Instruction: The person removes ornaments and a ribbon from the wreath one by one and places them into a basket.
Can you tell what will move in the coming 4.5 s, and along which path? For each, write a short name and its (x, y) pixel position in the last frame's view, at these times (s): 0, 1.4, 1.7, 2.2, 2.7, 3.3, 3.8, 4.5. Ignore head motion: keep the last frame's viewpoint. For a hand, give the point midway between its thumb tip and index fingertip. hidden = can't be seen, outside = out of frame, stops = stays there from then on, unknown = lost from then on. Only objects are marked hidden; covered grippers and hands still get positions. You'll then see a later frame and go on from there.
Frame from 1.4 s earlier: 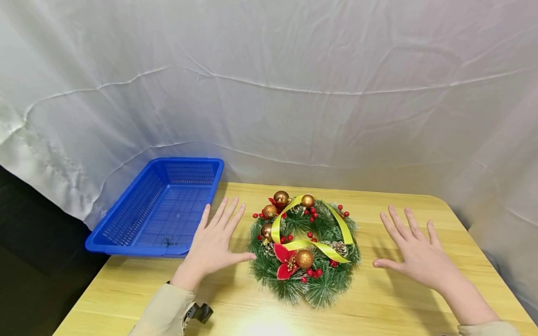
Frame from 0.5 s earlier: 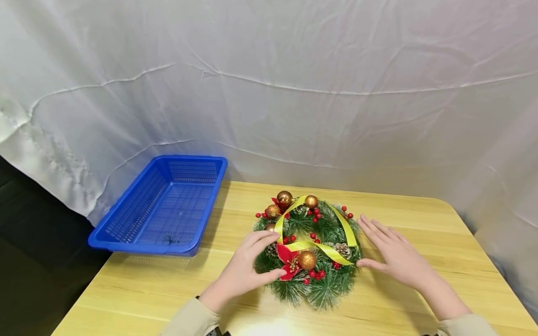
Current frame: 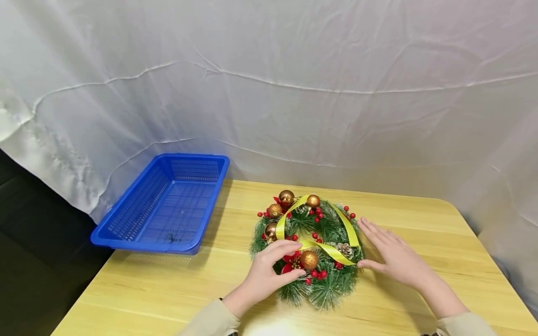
glittery gold ball ornament: (308, 260) (310, 261) (310, 259) (305, 252) (284, 234) (254, 217) (232, 211) (213, 211)
left hand: (304, 259) (312, 262) (312, 261) (305, 252) (285, 235) (254, 217) (231, 213) (213, 214)

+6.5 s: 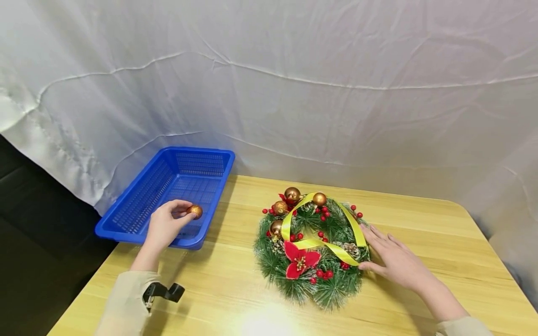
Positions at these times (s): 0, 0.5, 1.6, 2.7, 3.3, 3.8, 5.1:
glittery gold ball ornament: (195, 212) (194, 226) stops
shiny bronze ball ornament: (277, 229) (277, 229) (277, 229) (278, 228) (272, 224) (261, 217) (200, 200)
left hand: (196, 210) (195, 211) (246, 212) (279, 228) (271, 223) (260, 216) (197, 199)

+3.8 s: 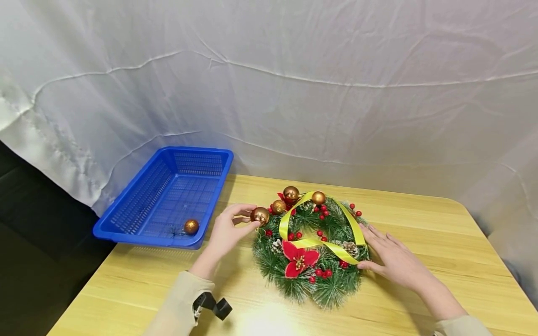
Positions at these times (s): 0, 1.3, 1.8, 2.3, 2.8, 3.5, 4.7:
shiny bronze ball ornament: (260, 217) (197, 200) (181, 194) (170, 195) (171, 199) (172, 207) (155, 231)
left hand: (259, 215) (195, 199) (179, 194) (168, 193) (170, 197) (169, 201) (225, 185)

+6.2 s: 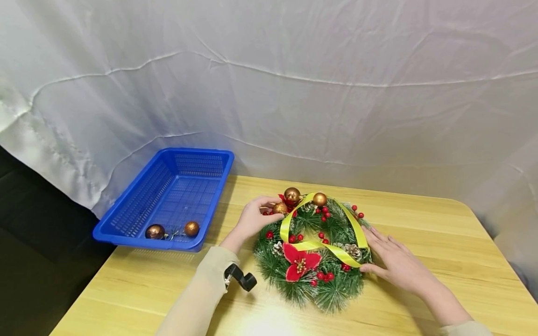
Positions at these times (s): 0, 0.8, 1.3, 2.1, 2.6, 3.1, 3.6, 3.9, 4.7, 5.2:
glittery gold ball ornament: (280, 209) (267, 200) (247, 191) (212, 189) (190, 189) (181, 186) (183, 190) (184, 192) (209, 202) (209, 202)
left hand: (284, 208) (270, 198) (248, 189) (213, 186) (191, 186) (181, 183) (182, 186) (185, 189) (190, 193) (210, 183)

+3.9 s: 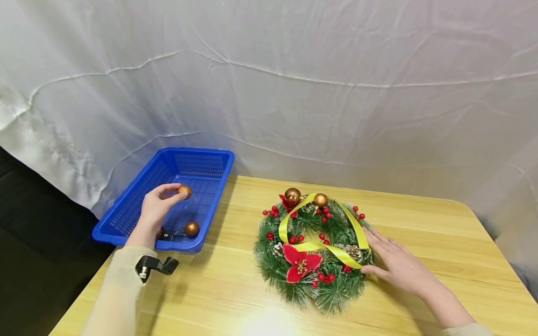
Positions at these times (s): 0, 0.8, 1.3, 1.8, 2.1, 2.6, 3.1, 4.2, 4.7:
glittery gold ball ornament: (184, 192) (209, 202) stops
shiny bronze ball ornament: (292, 196) (292, 196) (292, 196) (292, 196) (292, 196) (292, 196) (292, 196) (286, 192) (278, 192)
left hand: (185, 189) (190, 193) (210, 183) (254, 179) (275, 186) (288, 191) (292, 193) (285, 191) (279, 190)

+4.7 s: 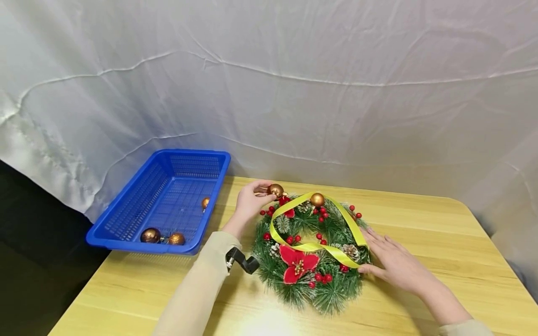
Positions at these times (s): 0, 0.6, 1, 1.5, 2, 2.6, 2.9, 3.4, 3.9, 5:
shiny bronze ball ornament: (275, 192) (267, 187) (256, 181) (226, 178) (203, 188) (187, 194) (183, 199) (183, 206) (191, 215) (191, 215)
left hand: (275, 190) (267, 186) (255, 179) (226, 177) (202, 186) (185, 193) (181, 196) (182, 204) (181, 196) (242, 185)

